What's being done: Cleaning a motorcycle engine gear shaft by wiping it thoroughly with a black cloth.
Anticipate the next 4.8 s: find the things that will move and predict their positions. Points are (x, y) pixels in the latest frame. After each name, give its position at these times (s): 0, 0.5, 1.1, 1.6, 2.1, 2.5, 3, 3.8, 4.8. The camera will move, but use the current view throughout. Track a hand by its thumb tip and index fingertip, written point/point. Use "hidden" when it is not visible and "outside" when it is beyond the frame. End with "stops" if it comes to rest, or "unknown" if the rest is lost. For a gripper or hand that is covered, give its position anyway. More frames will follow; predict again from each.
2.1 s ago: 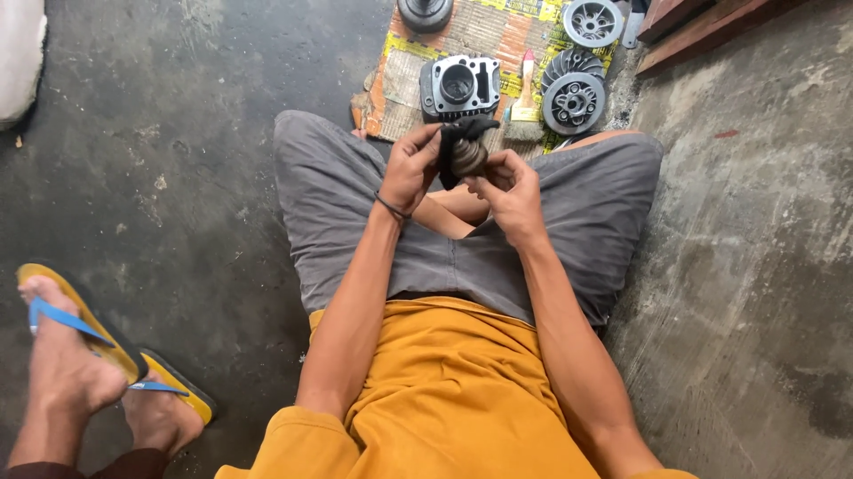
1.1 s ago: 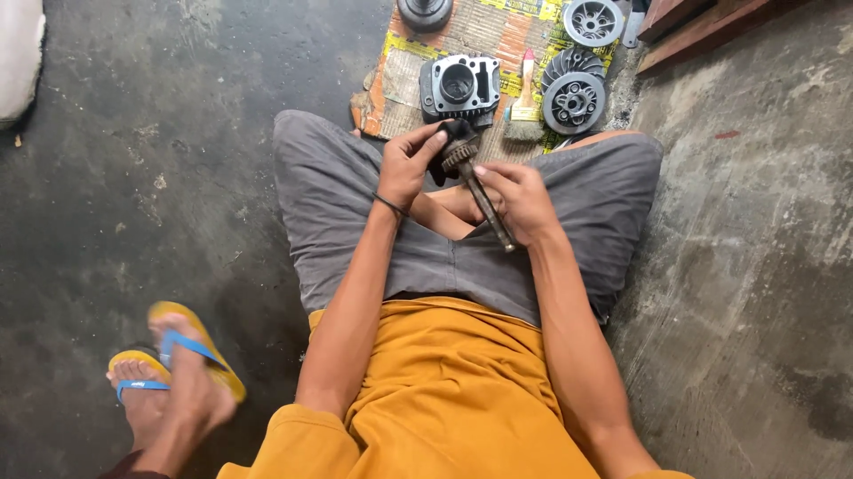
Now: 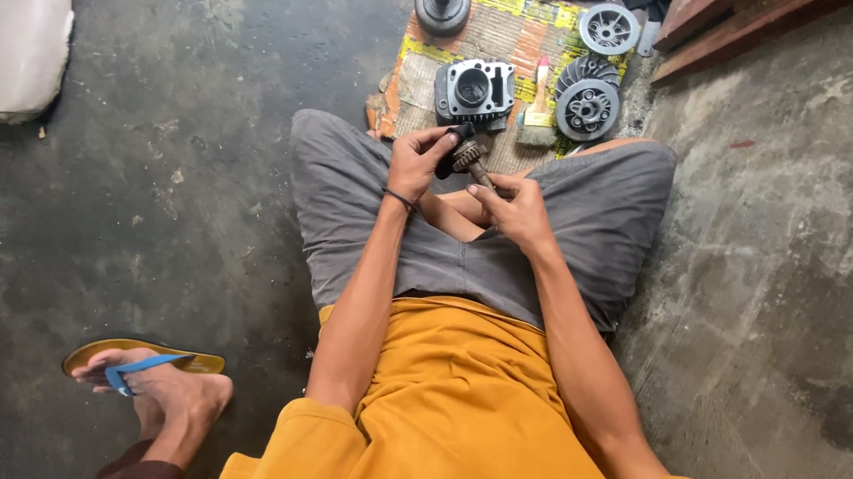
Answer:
metal gear shaft: (478, 173) (469, 169) (468, 167) (477, 165) (486, 166) (477, 157) (478, 163) (478, 154) (476, 156)
black cloth: (453, 146) (442, 143) (439, 138) (454, 120) (461, 131) (450, 126) stops
left hand: (457, 136)/(457, 128) (440, 133)/(439, 126) (436, 127)/(435, 121) (454, 112)/(455, 102) (463, 121)/(464, 109) (448, 117)/(447, 108) (449, 119)/(448, 108) (453, 120)/(453, 103) (450, 117)/(446, 106)
right hand: (476, 188)/(480, 176) (476, 192)/(474, 182) (480, 167)/(477, 196) (492, 162)/(464, 175) (501, 161)/(486, 177) (485, 176)/(484, 156) (492, 165)/(477, 173) (491, 165)/(482, 170) (474, 176)/(486, 162)

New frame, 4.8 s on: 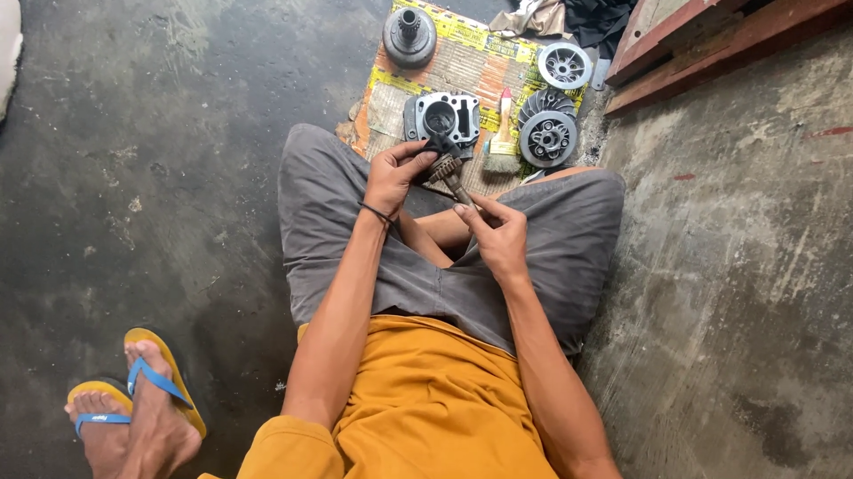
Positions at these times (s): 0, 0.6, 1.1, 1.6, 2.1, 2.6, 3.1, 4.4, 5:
metal gear shaft: (458, 190) (455, 194) (460, 197) (474, 187) (478, 189) (475, 192) (475, 188) (465, 189) (456, 193)
black cloth: (432, 158) (431, 158) (437, 160) (447, 172) (453, 171) (454, 176) (450, 177) (441, 174) (427, 176)
left hand: (432, 153)/(427, 141) (431, 152)/(427, 144) (435, 152)/(433, 147) (438, 160)/(441, 159) (438, 155)/(448, 164) (451, 174)/(448, 162) (454, 172)/(450, 162) (439, 155)/(444, 142) (423, 156)/(431, 146)
right hand: (457, 210)/(467, 196) (464, 206)/(462, 204) (472, 196)/(452, 210) (480, 192)/(469, 194) (483, 195)/(470, 190) (480, 199)/(466, 195) (483, 196)/(468, 194) (473, 199)/(463, 204) (466, 197)/(456, 213)

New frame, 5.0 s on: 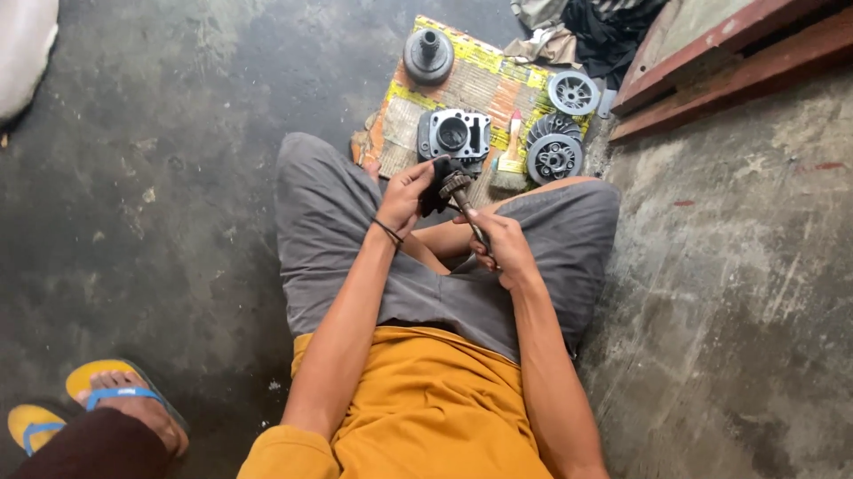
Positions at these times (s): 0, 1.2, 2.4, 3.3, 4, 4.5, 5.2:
metal gear shaft: (464, 204) (464, 209) (485, 186) stops
black cloth: (436, 186) (436, 185) (424, 176) (472, 191) (462, 187) stops
left hand: (433, 166)/(441, 157) (441, 169)/(448, 154) (417, 170)/(424, 154) (468, 180)/(470, 164) (457, 180)/(462, 171) (471, 188)/(472, 170) (454, 178)/(465, 173)
right hand: (474, 208)/(463, 223) (479, 206)/(458, 232) (476, 215)/(491, 190) (494, 201)/(483, 198) (483, 208)/(478, 205) (490, 204)/(481, 203) (480, 206)/(485, 191)

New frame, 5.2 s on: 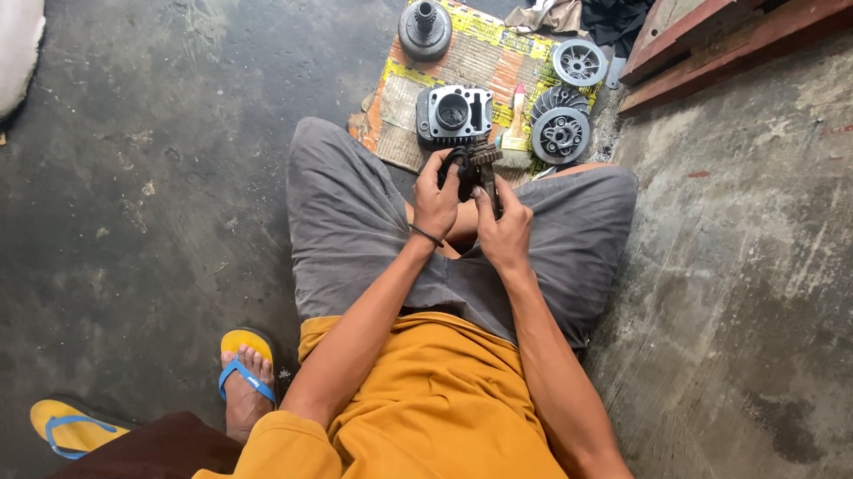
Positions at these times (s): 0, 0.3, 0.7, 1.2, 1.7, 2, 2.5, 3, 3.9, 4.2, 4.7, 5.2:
right hand: (477, 190)/(482, 174) (480, 190)/(480, 177) (474, 191)/(482, 169) (479, 193)/(487, 171) (469, 196)/(480, 173) (471, 196)/(482, 172) (469, 195)/(480, 173) (475, 191)/(483, 171) (502, 182)/(474, 193) (478, 188)/(474, 207) (503, 185)/(476, 185) (495, 181)/(468, 194)

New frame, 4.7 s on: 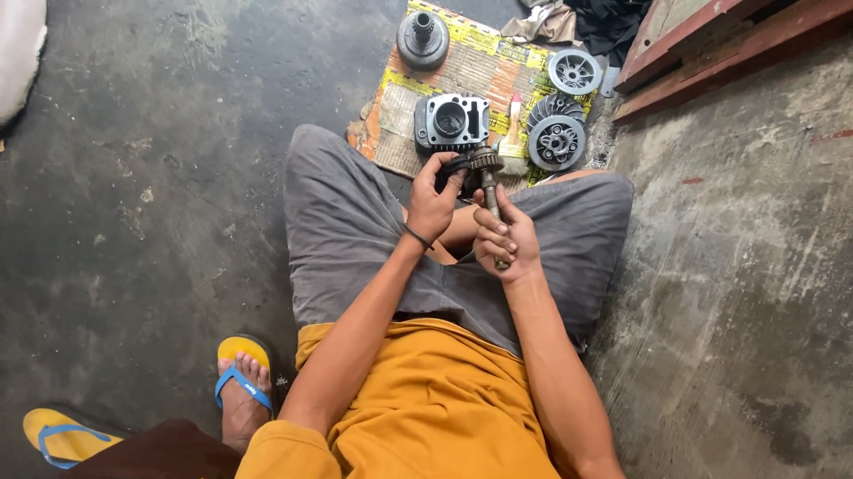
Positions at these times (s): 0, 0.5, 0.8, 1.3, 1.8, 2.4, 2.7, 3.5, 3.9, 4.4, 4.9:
right hand: (505, 189)/(478, 188) (497, 185)/(470, 197) (489, 186)/(469, 197) (490, 187)/(471, 198) (486, 189)/(474, 194) (485, 191)/(474, 195) stops

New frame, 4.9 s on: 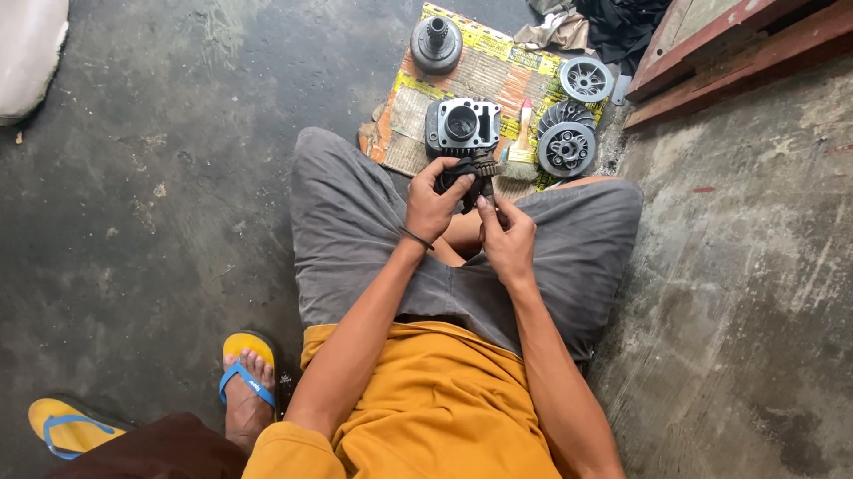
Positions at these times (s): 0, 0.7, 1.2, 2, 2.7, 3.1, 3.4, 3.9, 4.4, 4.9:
right hand: (484, 201)/(479, 201) (480, 202)/(480, 197) (477, 204)/(481, 196) (477, 201)/(482, 192) (476, 203)/(481, 192) (475, 203)/(480, 192) (476, 203)/(482, 192) (474, 202)/(484, 189) (468, 202)/(482, 240) (479, 206)/(500, 166)

